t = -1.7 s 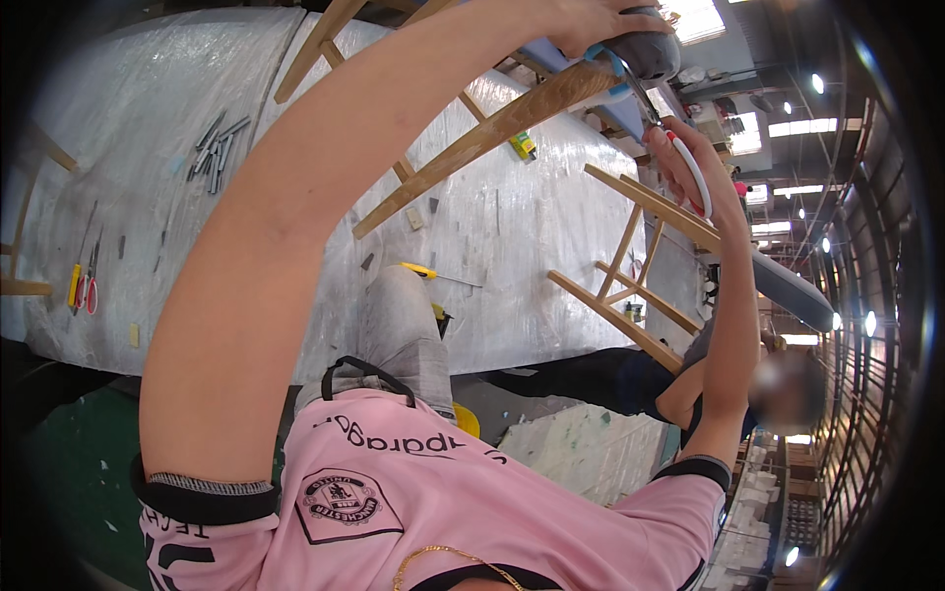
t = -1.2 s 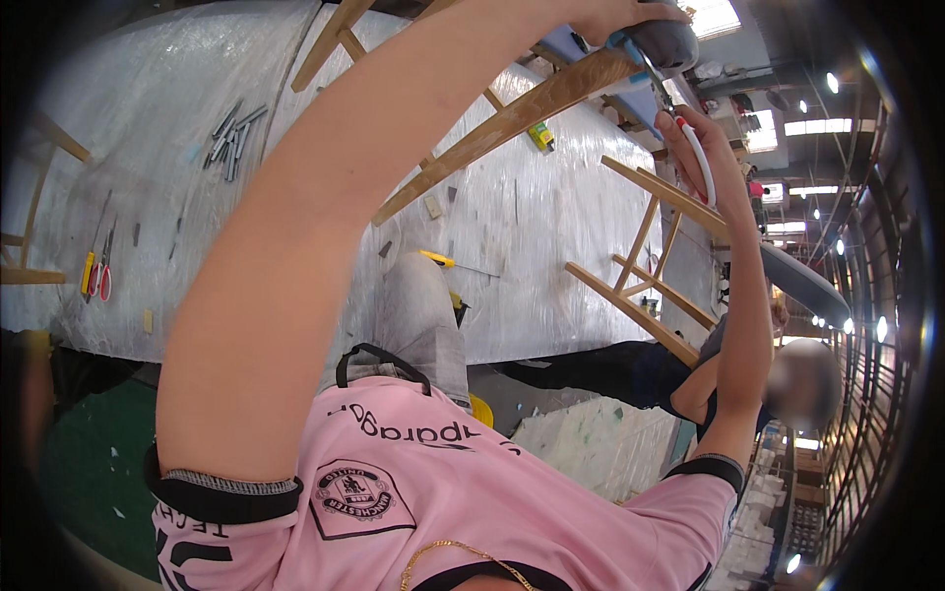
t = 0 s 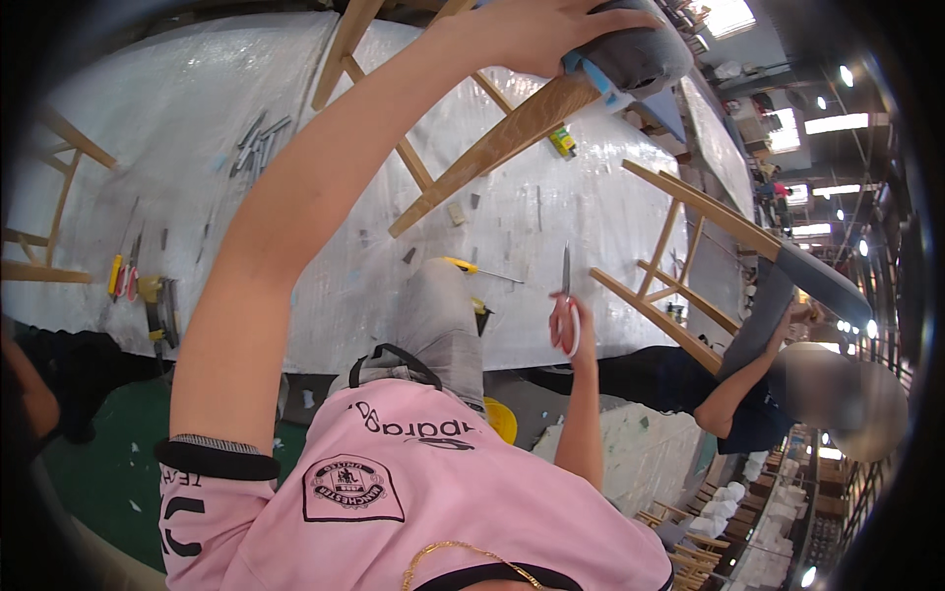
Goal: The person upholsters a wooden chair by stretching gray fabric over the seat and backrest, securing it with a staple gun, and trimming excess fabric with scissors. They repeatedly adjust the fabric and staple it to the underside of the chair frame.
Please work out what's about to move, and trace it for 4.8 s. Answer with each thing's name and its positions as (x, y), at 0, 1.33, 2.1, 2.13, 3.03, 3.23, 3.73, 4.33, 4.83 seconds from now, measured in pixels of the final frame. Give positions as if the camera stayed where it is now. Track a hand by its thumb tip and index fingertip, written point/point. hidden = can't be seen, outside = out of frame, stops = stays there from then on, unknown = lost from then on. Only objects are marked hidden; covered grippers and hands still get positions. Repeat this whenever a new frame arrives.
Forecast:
red and white scissors: (569, 303) (496, 341) (497, 339) (497, 340) (521, 385) (521, 430) (489, 378) (493, 375) (496, 373)
wooden chair with gray upholstery: (583, 59) (536, 91) (487, 61) (490, 63) (517, 52) (527, 43) (541, 58) (498, 11) (524, 17)
left hand: (577, 68)/(656, 16) (528, 129)/(510, 112) (556, 147)/(546, 140) (558, 157)/(548, 151) (494, 170)/(499, 161) (512, 127)/(508, 124) (503, 119)/(495, 123) (503, 118)/(502, 136) (456, 89)/(439, 81)
right hand: (559, 296)/(549, 300) (503, 324)/(488, 325) (506, 313)/(498, 318) (506, 315)/(498, 320) (518, 373)/(526, 372) (522, 416)/(520, 426) (489, 362)/(484, 367) (485, 356)/(492, 355) (491, 363)/(499, 365)

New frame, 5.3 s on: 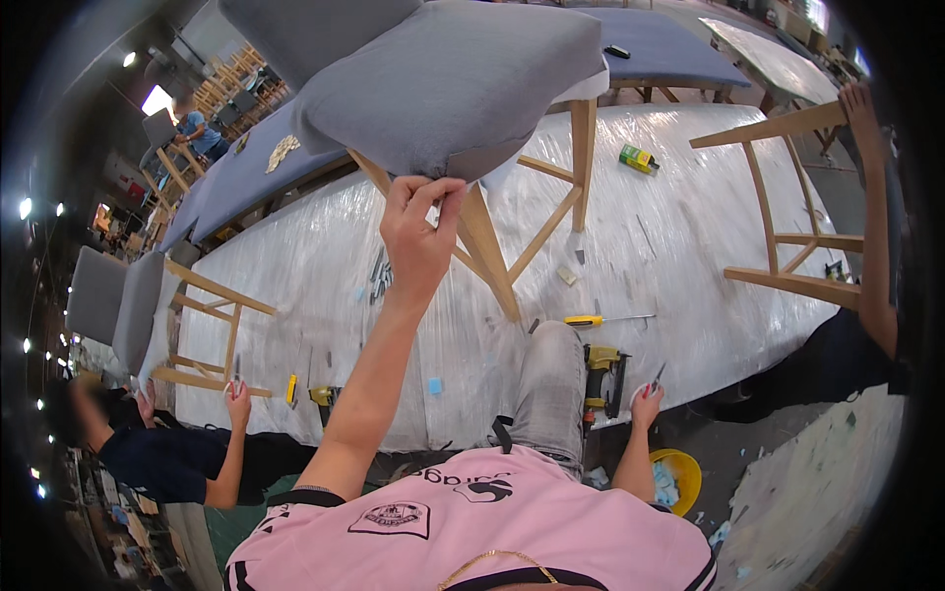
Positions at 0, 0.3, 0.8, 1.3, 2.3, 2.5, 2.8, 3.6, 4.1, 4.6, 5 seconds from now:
red and white scissors: (650, 389) (641, 374) (629, 389) stops
wooden chair with gray upholstery: (450, 103) (429, 106) (378, 117) (380, 125) (394, 110) (382, 116) (374, 100) (437, 88) (408, 111) (402, 89) (465, 86)
left hand: (464, 205)/(449, 180) (463, 175)/(433, 147) (501, 148)/(466, 109) (517, 179)/(484, 110) (519, 178)/(477, 126) (513, 169)/(452, 119) (491, 104)/(422, 63) (332, 110)/(302, 98) (272, 169)/(271, 164) (364, 94)/(362, 75) (428, 73)/(421, 50)
right hand: (640, 387)/(660, 384) (626, 376)/(643, 371) (582, 218)/(569, 230) (539, 134)/(528, 150) (535, 178)/(528, 171) (554, 197)/(549, 194) (624, 240)/(623, 238) (587, 91)/(571, 94) (557, 176)/(544, 164) (418, 183)/(430, 192) (517, 114)/(526, 121)

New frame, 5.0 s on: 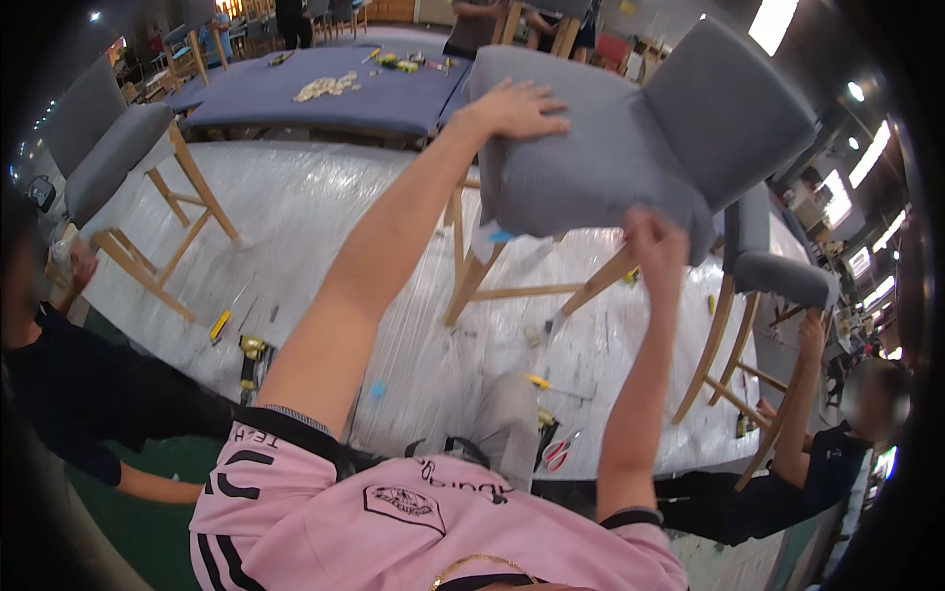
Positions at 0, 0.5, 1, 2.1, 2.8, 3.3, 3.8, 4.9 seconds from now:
wooden chair with gray upholstery: (591, 163) (575, 150) (593, 156) (573, 141) (568, 142) (575, 171) (568, 157) (565, 167)
left hand: (566, 131)/(560, 104) (565, 128)/(546, 100) (564, 135)/(546, 104) (642, 197)/(636, 134) (528, 175)/(472, 136) (498, 203)/(507, 212) (506, 206)/(502, 210) (508, 206)/(505, 207)
right hand: (623, 212)/(619, 217) (611, 127)/(612, 124) (675, 205)/(684, 222) (685, 199)/(679, 194) (634, 146)/(637, 132) (606, 238)/(609, 235) (544, 225)/(519, 248) (544, 232)/(519, 265)

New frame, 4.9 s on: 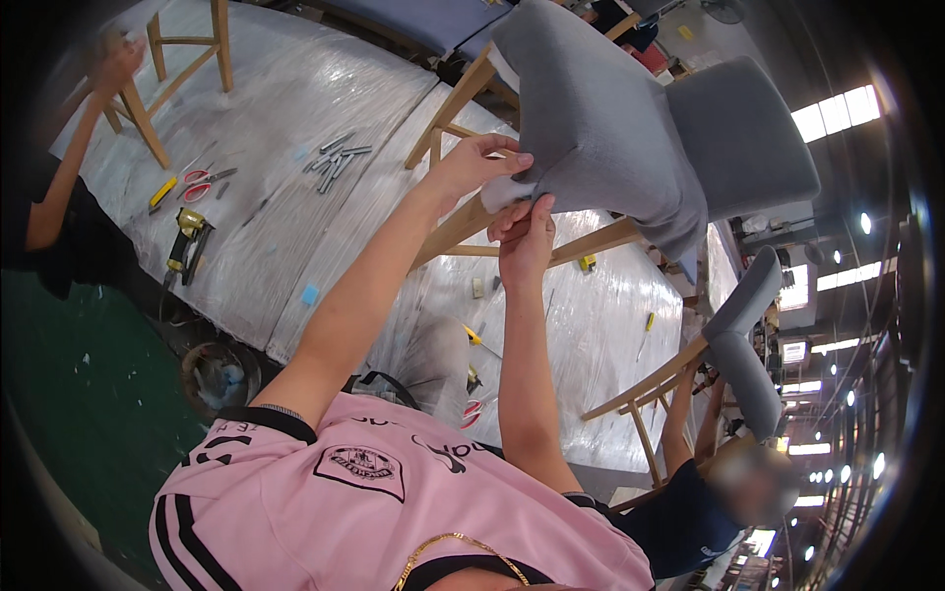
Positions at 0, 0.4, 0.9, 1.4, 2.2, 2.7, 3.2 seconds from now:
left hand: (533, 159)/(522, 157) (522, 163)/(513, 177) (521, 169)/(516, 189) (523, 186)/(512, 180) (562, 201)/(544, 173) (557, 218)/(540, 188) (550, 198)/(527, 165)
right hand: (556, 200)/(517, 221) (553, 200)/(512, 223) (549, 201)/(509, 226) (535, 211)/(497, 232) (609, 132)/(616, 105) (658, 154)/(657, 129) (480, 211)/(495, 217)

